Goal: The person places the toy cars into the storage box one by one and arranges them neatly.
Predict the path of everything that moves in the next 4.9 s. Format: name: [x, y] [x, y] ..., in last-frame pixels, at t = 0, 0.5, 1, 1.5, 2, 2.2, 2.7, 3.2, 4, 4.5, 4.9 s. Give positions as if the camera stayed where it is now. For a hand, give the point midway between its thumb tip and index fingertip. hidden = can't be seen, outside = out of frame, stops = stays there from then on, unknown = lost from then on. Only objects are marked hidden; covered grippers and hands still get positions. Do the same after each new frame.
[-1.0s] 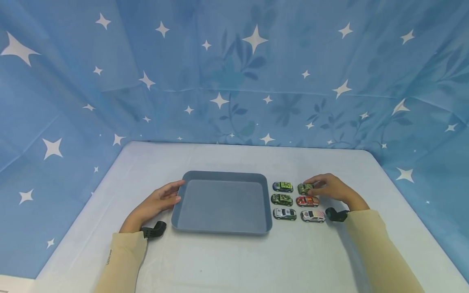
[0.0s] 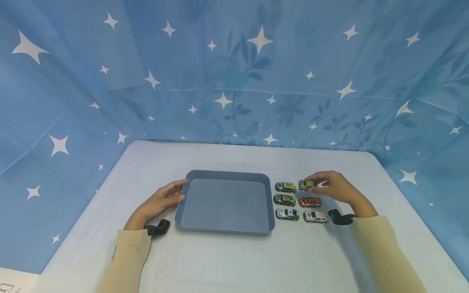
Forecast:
olive green toy car: [307, 185] [302, 186] [292, 186] [283, 187] [272, 184] [267, 183] [256, 180] [246, 179] [229, 180] [223, 181] [216, 180]
right hand: [310, 187] [305, 189] [297, 188] [288, 188] [275, 185] [271, 184] [260, 181] [250, 180] [232, 181] [226, 181] [219, 181]

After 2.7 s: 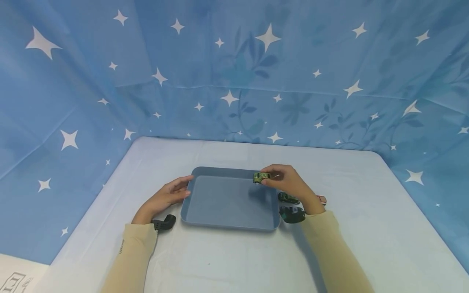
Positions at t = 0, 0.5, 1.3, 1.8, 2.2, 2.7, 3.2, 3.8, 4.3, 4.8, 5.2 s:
olive green toy car: [262, 177] [252, 176] [234, 177] [229, 178] [222, 177] [216, 178] [209, 179] [205, 181] stops
right hand: [265, 179] [255, 177] [238, 178] [231, 178] [225, 178] [218, 178] [211, 179] [208, 180] [207, 180] [209, 181] [216, 181]

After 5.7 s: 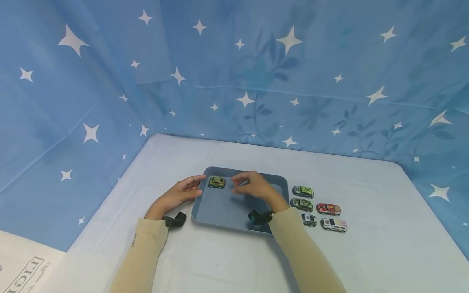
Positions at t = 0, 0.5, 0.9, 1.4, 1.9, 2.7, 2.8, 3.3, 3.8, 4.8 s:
right hand: [235, 186] [242, 191] [248, 192] [261, 193] [271, 196] [296, 202] [299, 201] [317, 200] [330, 199] [334, 204]

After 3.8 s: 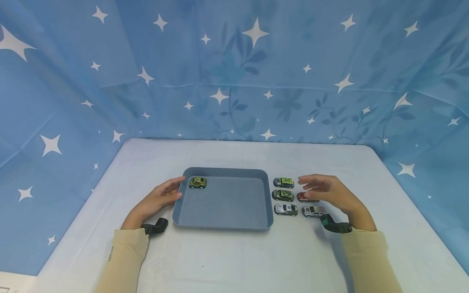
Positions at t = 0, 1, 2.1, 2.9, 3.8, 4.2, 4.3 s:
red toy car: [308, 196] [308, 196] [308, 196] [308, 193] [304, 191] [298, 191] [295, 190]
right hand: [307, 188] [312, 193] [313, 199] [313, 197] [308, 194] [304, 194] [301, 194]

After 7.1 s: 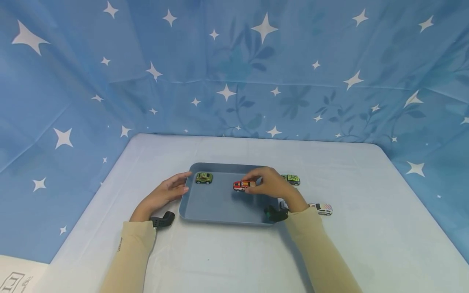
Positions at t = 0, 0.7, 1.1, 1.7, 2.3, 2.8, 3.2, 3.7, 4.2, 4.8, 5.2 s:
red toy car: [244, 186] [233, 184] [227, 185] [219, 188] [210, 188] [206, 189] [204, 189] stops
right hand: [247, 187] [236, 185] [230, 186] [221, 189] [213, 188] [209, 188] [206, 190] [204, 192] [206, 189] [215, 189] [221, 190]

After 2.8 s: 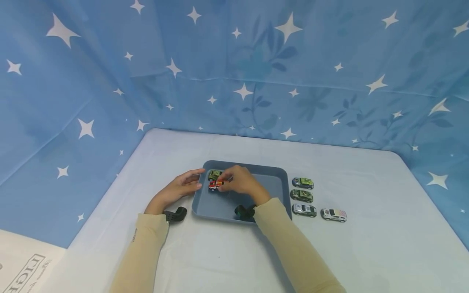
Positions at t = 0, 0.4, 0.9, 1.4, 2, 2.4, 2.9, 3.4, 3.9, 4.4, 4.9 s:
right hand: [222, 186] [219, 188] [217, 190] [219, 186] [228, 187] [235, 188] [243, 191] [252, 192] [262, 192] [273, 191] [283, 192]

